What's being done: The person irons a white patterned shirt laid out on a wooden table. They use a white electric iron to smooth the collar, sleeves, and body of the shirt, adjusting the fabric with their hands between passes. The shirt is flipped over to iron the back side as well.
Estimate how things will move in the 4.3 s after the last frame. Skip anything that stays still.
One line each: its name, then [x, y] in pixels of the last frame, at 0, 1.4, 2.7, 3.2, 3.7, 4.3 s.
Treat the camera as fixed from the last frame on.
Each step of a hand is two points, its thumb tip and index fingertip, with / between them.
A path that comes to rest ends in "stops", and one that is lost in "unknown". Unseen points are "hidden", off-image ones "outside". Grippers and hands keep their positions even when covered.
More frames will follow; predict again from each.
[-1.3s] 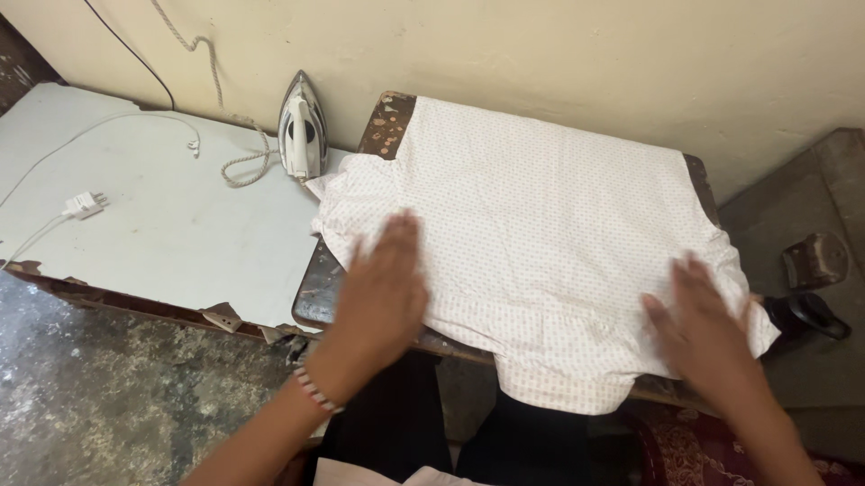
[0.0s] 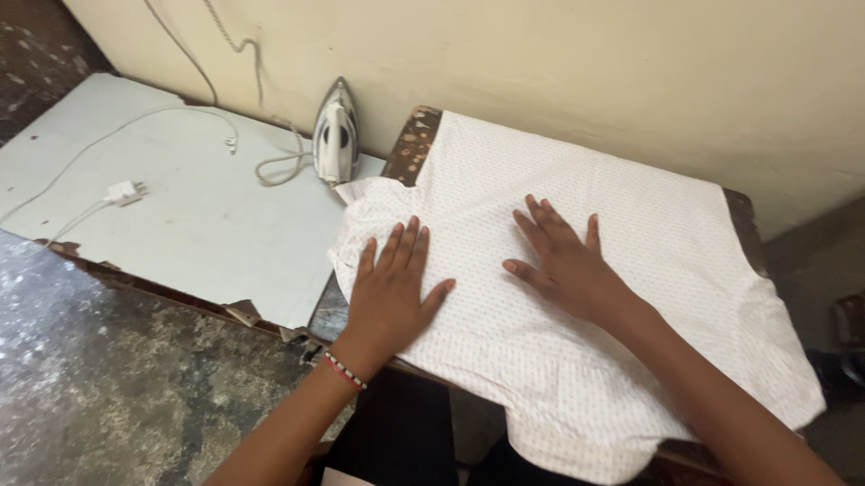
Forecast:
white electric iron: [335, 135] [335, 126] [325, 38] [477, 296] [413, 272] [521, 281]
left hand: [449, 281]/[419, 228] [378, 153]/[344, 133] [319, 30]/[316, 42] [515, 330]/[493, 309] [441, 240]/[414, 242] [560, 265]/[541, 260]
right hand: [509, 267]/[522, 216] [545, 251]/[577, 215] [556, 261]/[583, 224] [565, 239]/[572, 216] [566, 238]/[570, 217] [609, 213]/[596, 207]

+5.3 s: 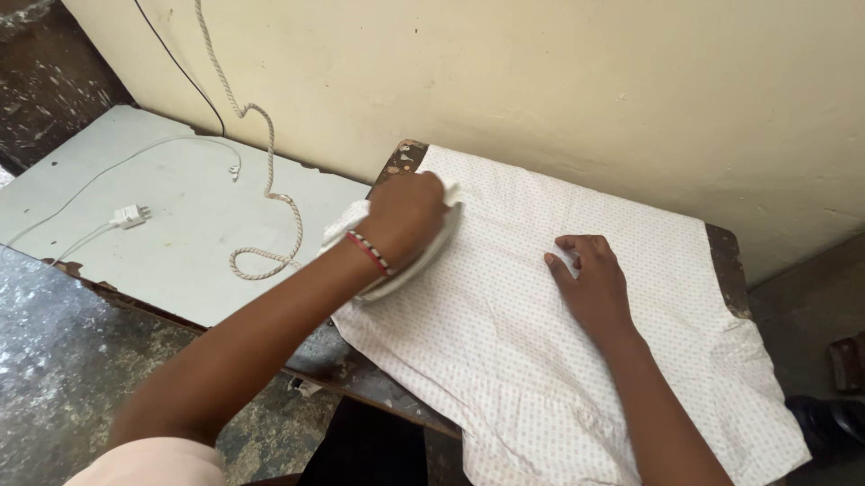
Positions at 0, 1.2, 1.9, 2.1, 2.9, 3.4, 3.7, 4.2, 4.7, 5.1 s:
white electric iron: [406, 246] [422, 229] [352, 254] [331, 241] [356, 329] [360, 231] [481, 243] [474, 210] [435, 186] [406, 170]
left hand: [454, 209]/[429, 208] [439, 187]/[428, 187] [376, 207]/[355, 213] [361, 190]/[340, 196] [383, 284]/[358, 284] [391, 191]/[374, 185] [523, 218]/[508, 209] [508, 175]/[497, 174] [458, 147]/[448, 148] [429, 125]/[416, 127]
right hand: [548, 260]/[560, 248] [548, 260]/[558, 247] [548, 262]/[558, 251] [549, 262]/[558, 250] [548, 264]/[558, 253] [547, 263]/[556, 251] [563, 253]/[566, 244] stops

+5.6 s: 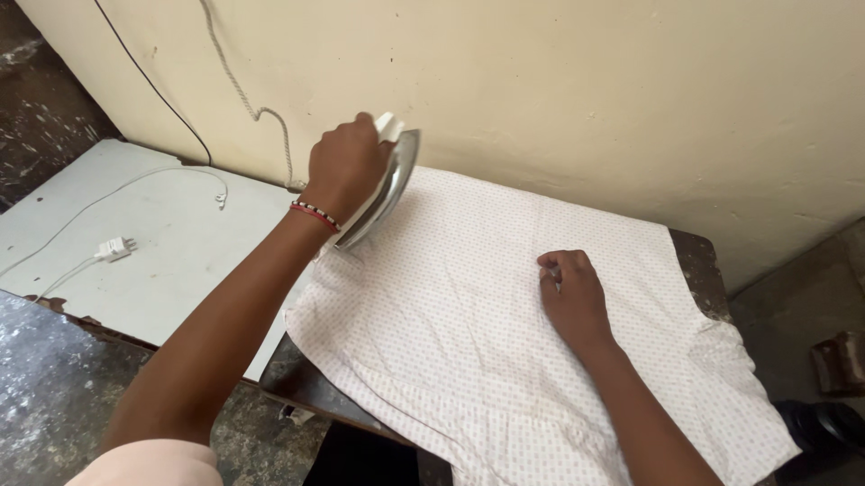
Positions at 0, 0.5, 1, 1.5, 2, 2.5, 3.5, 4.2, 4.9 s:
white electric iron: [368, 186] [421, 74] [496, 29] [612, 170] [704, 201] [858, 96] [624, 301] [636, 370] [727, 395]
left hand: [390, 145]/[368, 143] outside/[398, 2] outside [650, 199]/[635, 169] [576, 282]/[600, 265] [478, 318]/[477, 275] [507, 315]/[494, 255] [499, 321]/[490, 265] [492, 332]/[484, 277]
right hand: [543, 273]/[543, 265] [610, 240]/[612, 230] [631, 231]/[632, 223] [579, 252]/[632, 208] [645, 222]/[702, 199] [858, 108]/outside [627, 269]/[636, 290] [636, 344]/[642, 356] [731, 370]/[739, 390]

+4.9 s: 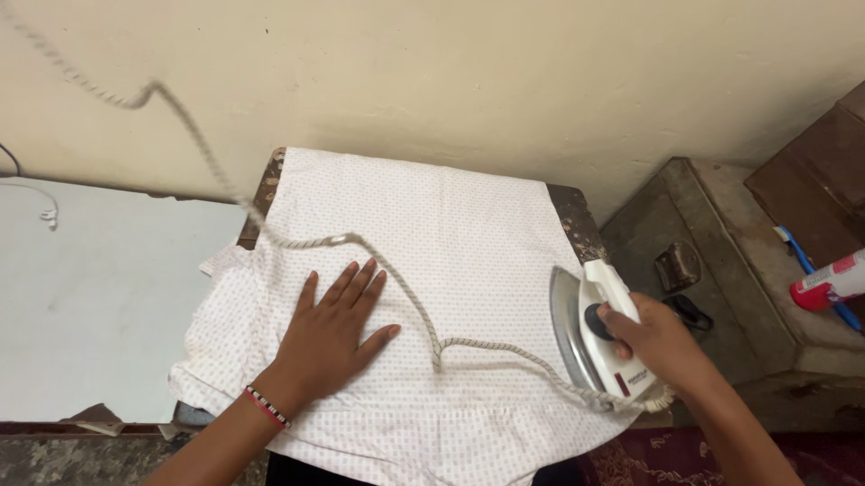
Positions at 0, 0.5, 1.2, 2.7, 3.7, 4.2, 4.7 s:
white electric iron: [601, 335] [605, 355] [544, 264] [580, 240] [516, 224] [568, 235] [607, 285]
white patterned shirt: [412, 311] [406, 326] [418, 313] [421, 327] [421, 327] [421, 327] [429, 341]
left hand: [393, 330]/[377, 273] [375, 350]/[366, 289] [457, 292]/[421, 227] [443, 311]/[418, 254] [437, 317]/[407, 258] [436, 318]/[408, 261] [446, 360]/[419, 295]
right hand: [601, 314]/[609, 328] [601, 335]/[600, 334] [545, 240]/[550, 255] [586, 219]/[591, 235] [521, 202]/[525, 213] [572, 213]/[577, 228] [605, 262]/[608, 277]

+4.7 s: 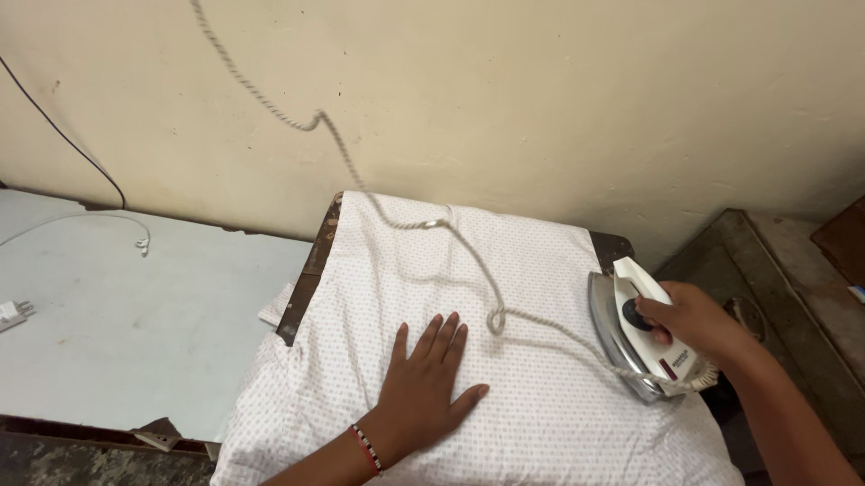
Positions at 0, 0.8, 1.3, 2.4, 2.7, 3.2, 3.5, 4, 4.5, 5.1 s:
white electric iron: [641, 328] [564, 325] [559, 264] [607, 338] [497, 329] [392, 268] [388, 237] [379, 252] [397, 237] [418, 227]
white patterned shirt: [466, 371] [455, 363] [457, 358] [457, 358] [457, 358] [438, 347] [440, 341] [442, 340] [451, 345] [445, 353]
left hand: [484, 387]/[460, 325] [473, 286]/[451, 247] [479, 287]/[435, 248] [397, 260]/[377, 230] [327, 241]/[321, 213] [319, 254]/[320, 262] stops
right hand: [638, 305]/[642, 320] [555, 303]/[561, 309] [563, 245]/[563, 253] [600, 315]/[602, 320] [485, 311]/[494, 312] [382, 249]/[388, 253] [376, 217]/[386, 223] [369, 231]/[376, 237] [392, 218]/[395, 224] [412, 207]/[419, 216]

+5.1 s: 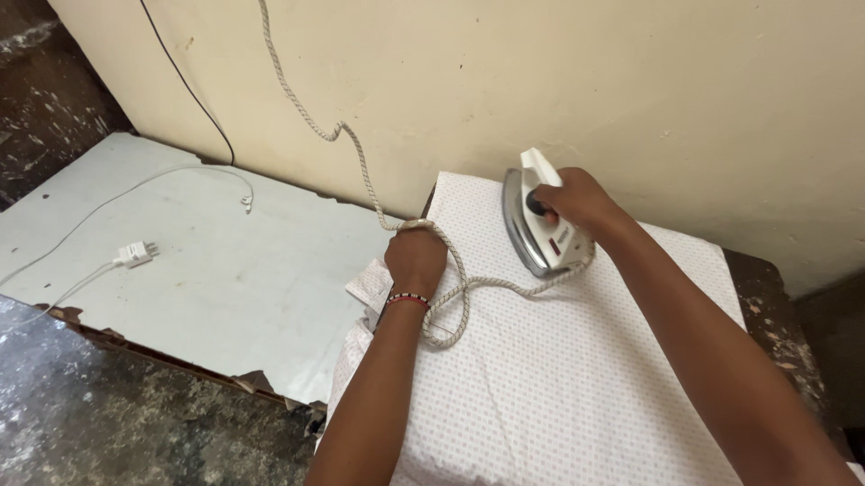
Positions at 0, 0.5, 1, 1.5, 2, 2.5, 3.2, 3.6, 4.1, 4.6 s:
white electric iron: [542, 216] [694, 305] [730, 345] [706, 348] [729, 337] [785, 352] [671, 302] [696, 275] [732, 287] [741, 285]
white patterned shirt: [547, 351] [552, 364] [570, 379] [571, 379] [559, 373] [573, 369] [558, 358] [566, 357] stops
left hand: [429, 232]/[426, 237] [552, 260]/[508, 183] [618, 396]/[613, 323] [577, 302]/[567, 246] [539, 276]/[508, 231] [541, 279]/[509, 231] [599, 281]/[566, 238] [601, 286]/[569, 241] [607, 285]/[571, 241] [612, 288]/[571, 240]
right hand: [539, 194]/[544, 205] [696, 277]/[705, 300] [725, 312]/[734, 333] [703, 317]/[700, 327] [735, 311]/[733, 325] [791, 330]/[787, 344] [669, 279]/[667, 288] [704, 251]/[709, 269] [739, 265]/[748, 284] [747, 264]/[758, 280]

